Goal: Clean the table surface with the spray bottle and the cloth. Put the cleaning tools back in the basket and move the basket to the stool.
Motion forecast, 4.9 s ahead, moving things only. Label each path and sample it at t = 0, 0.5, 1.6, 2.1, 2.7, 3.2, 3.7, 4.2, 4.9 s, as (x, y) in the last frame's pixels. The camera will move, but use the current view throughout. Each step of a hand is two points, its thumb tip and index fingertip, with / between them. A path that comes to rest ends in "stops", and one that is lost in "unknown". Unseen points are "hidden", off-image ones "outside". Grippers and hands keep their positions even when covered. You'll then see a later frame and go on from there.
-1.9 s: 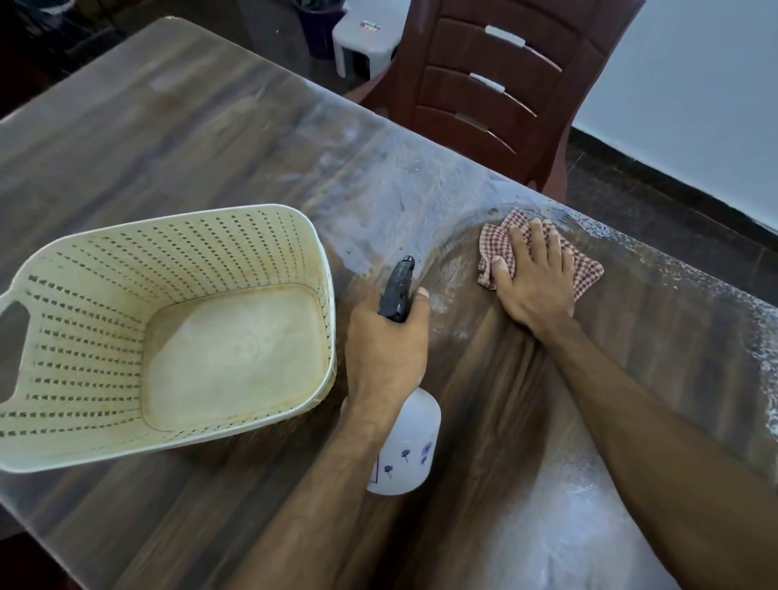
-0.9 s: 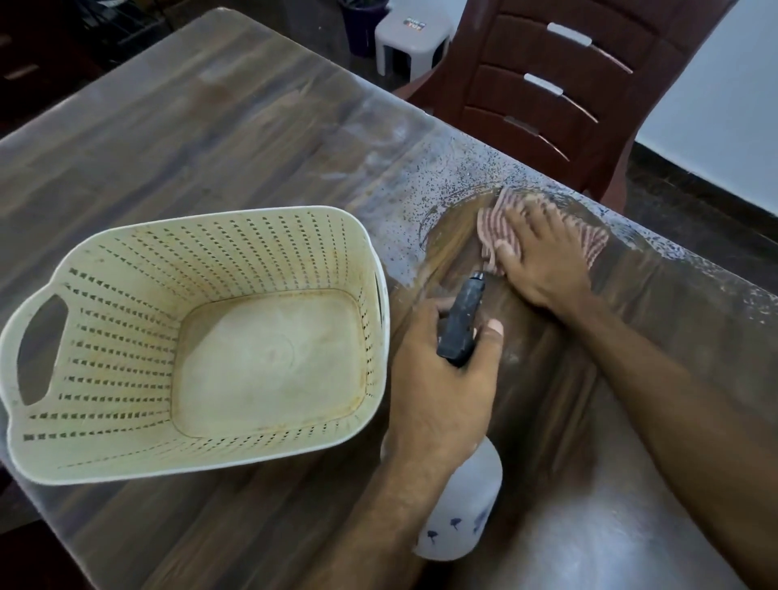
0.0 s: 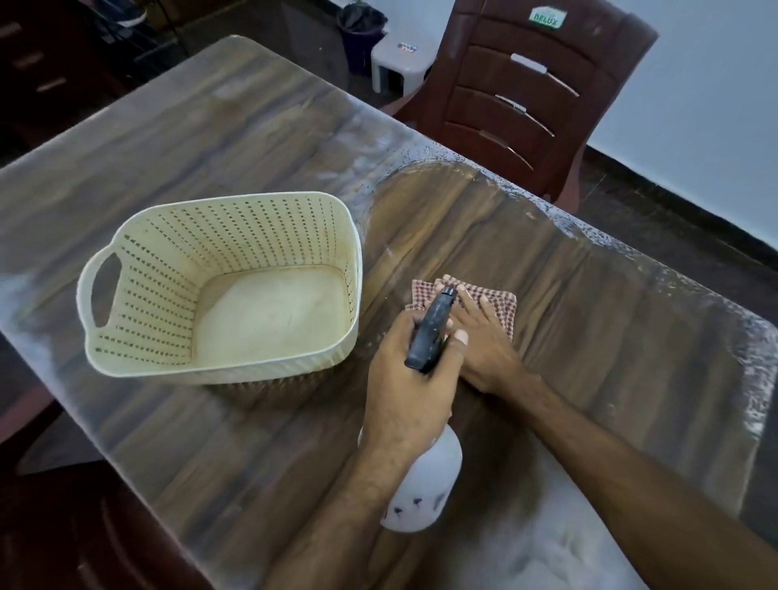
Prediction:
white spray bottle with black nozzle: (416, 444) outside (48, 276) (170, 298) (180, 310) stops
red checkered cloth: (468, 310) (454, 383) (248, 223) (267, 278) (278, 316) stops
left hand: (465, 332)/(452, 332) (386, 437)/(372, 439) outside/(10, 114) (201, 244)/(176, 233) (190, 320)/(166, 250) (129, 331)/(93, 285) (87, 332)/(68, 313) (284, 399)/(277, 381) outside
right hand: (439, 336)/(430, 301) (456, 380)/(442, 368) (233, 181)/(240, 198) (268, 269)/(280, 261) (250, 282)/(271, 267) (211, 280)/(238, 292) (278, 299)/(296, 309) (396, 368)/(401, 386) outside

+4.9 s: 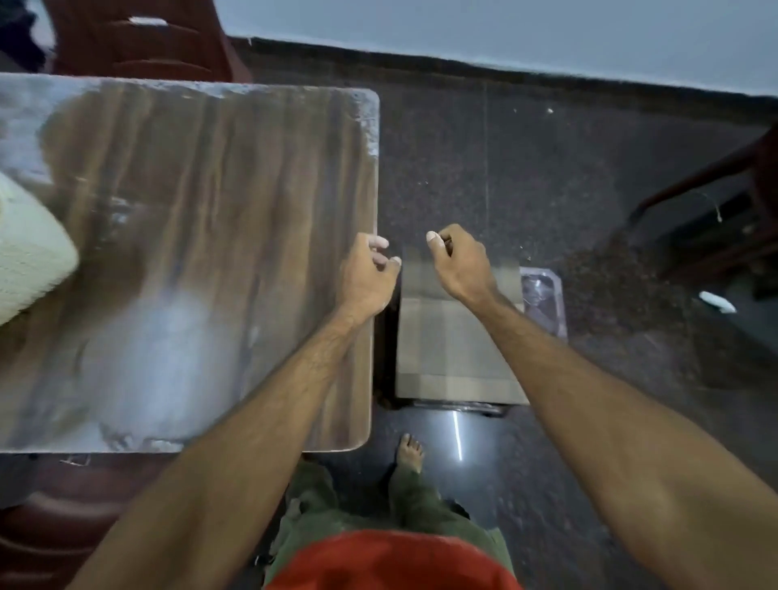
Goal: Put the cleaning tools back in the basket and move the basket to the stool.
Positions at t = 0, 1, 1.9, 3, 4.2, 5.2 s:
brown woven placemat: (459, 335) (462, 316) (453, 275) (262, 266) (270, 230) (267, 232)
left hand: (395, 258)/(383, 247) (412, 310)/(396, 308) (389, 248)/(377, 217) (169, 324)/(169, 320) (169, 327)/(173, 327) (139, 359)/(149, 361)
right hand: (433, 233)/(436, 251) (511, 305)/(516, 316) (526, 257)/(534, 249) (345, 291)/(343, 294) (349, 298)/(349, 300) (319, 305)/(342, 299)

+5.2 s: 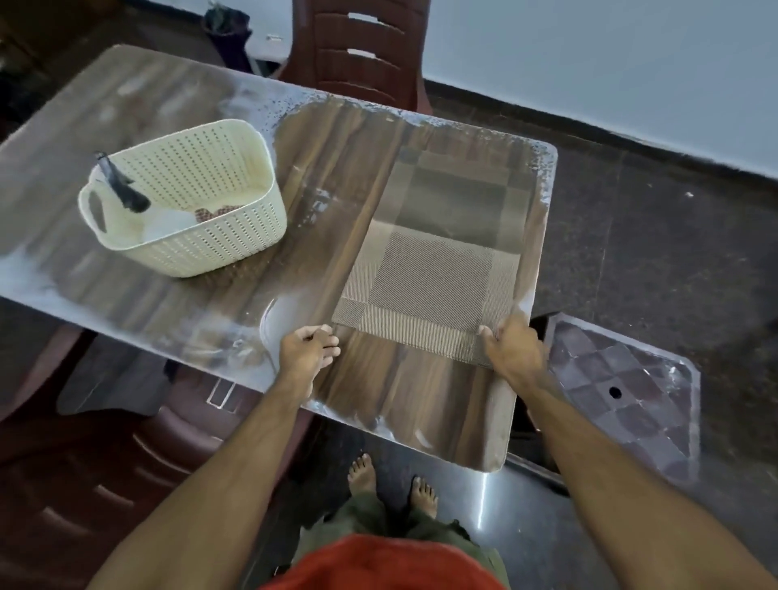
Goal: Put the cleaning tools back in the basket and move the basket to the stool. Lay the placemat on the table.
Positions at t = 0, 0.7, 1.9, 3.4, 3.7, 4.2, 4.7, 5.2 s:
cream plastic basket: (186, 198) (186, 198) (249, 209) (642, 356) (624, 365) (627, 368) (635, 370) (635, 370)
left hand: (326, 327)/(330, 331) (183, 301)/(189, 305) (84, 200)/(103, 206) (590, 330)/(590, 322) (573, 335)/(571, 332) (571, 340)/(572, 337) (546, 328)/(546, 326) (393, 298)/(378, 294)
right hand: (484, 327)/(504, 328) (312, 250)/(333, 258) (270, 136)/(273, 154) outside/(765, 382) (738, 398)/(728, 393) (730, 401)/(722, 399) (649, 349)/(647, 343) (505, 311)/(510, 316)

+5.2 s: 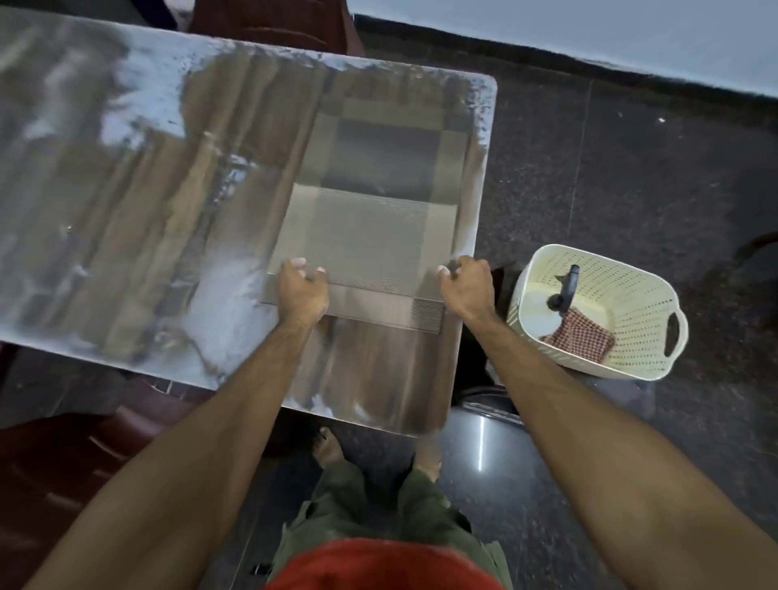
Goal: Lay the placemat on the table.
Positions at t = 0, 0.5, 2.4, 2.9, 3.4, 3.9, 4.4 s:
brown woven placemat: (374, 204) (376, 205) (273, 267) (257, 283) (139, 265) (132, 258) (128, 263)
left hand: (319, 269)/(304, 266) (276, 281)/(271, 277) (142, 281)/(144, 280) (95, 308)/(84, 297) outside outside outside
right hand: (441, 268)/(449, 274) (420, 263)/(447, 264) (378, 290)/(383, 303) (364, 300)/(375, 294) (225, 293)/(236, 289) (219, 313)/(234, 304) (204, 315)/(216, 317)

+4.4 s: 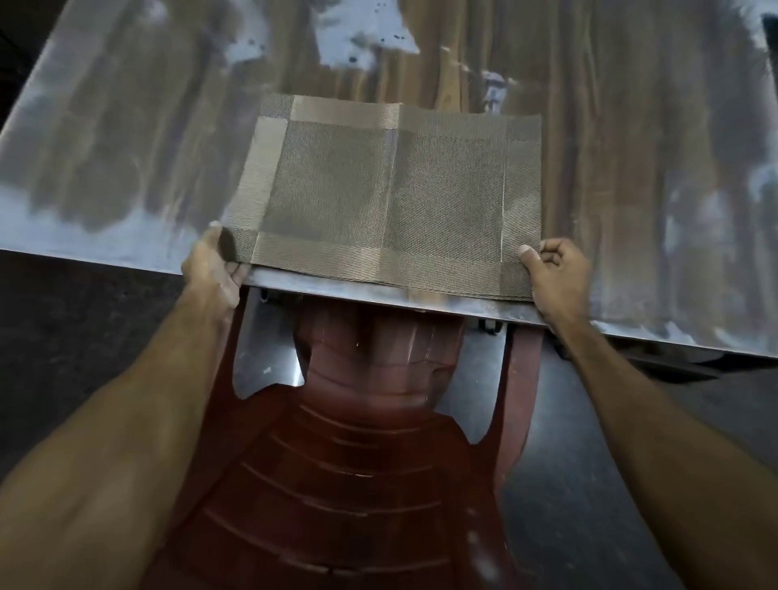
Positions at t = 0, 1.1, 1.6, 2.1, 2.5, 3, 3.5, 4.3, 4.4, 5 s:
brown woven placemat: (391, 198) (366, 189) (367, 182) (362, 181) (365, 177) (373, 148) (365, 173) (372, 160) (373, 155) (384, 42)
left hand: (225, 225)/(227, 231) (219, 233)/(217, 244) (225, 227)/(220, 240) (218, 218)/(209, 242) (248, 245)/(214, 215) (254, 216)/(218, 193) (215, 228)/(211, 224) (239, 215)/(238, 206) (236, 208)/(236, 200) (263, 84)/(265, 77)
right hand: (520, 246)/(531, 247) (509, 249)/(521, 235) (512, 248)/(522, 245) (487, 252)/(507, 242) (458, 264)/(491, 252) (459, 232)/(499, 219) (463, 268)/(498, 242) (483, 246)/(499, 249) (494, 247)/(501, 243) (498, 119)/(508, 117)

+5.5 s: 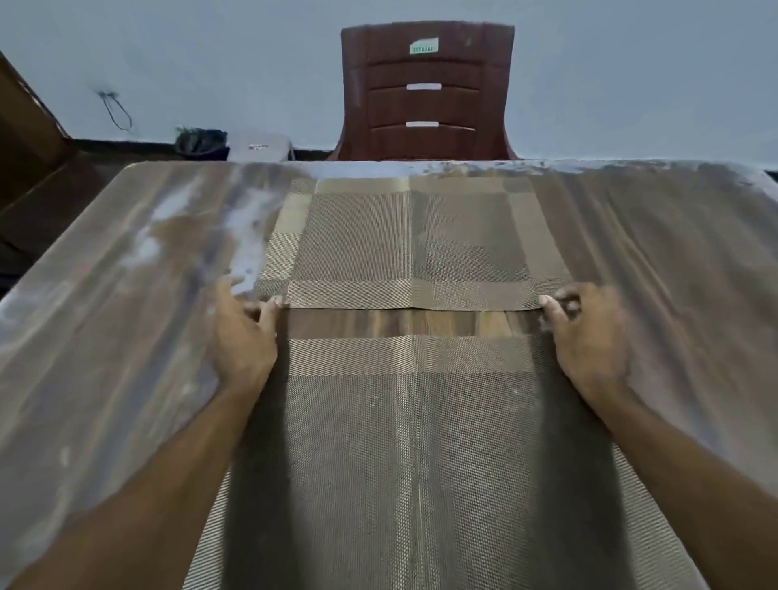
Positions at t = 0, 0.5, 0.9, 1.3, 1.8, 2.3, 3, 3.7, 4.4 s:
brown woven placemat: (411, 241) (412, 228) stops
left hand: (273, 298)/(248, 283) (300, 305)/(292, 289) (301, 307)/(295, 287) (304, 307)/(301, 285) (301, 306)/(297, 278) (302, 305)/(295, 275) (293, 305)/(290, 300) outside/(232, 560) outside/(307, 579)
right hand: (542, 299)/(552, 297) (533, 304)/(549, 292) (530, 302)/(541, 289) (536, 300)/(556, 287) (533, 299)/(546, 285) (530, 299)/(544, 282) (565, 291)/(555, 297) outside/(624, 573) outside

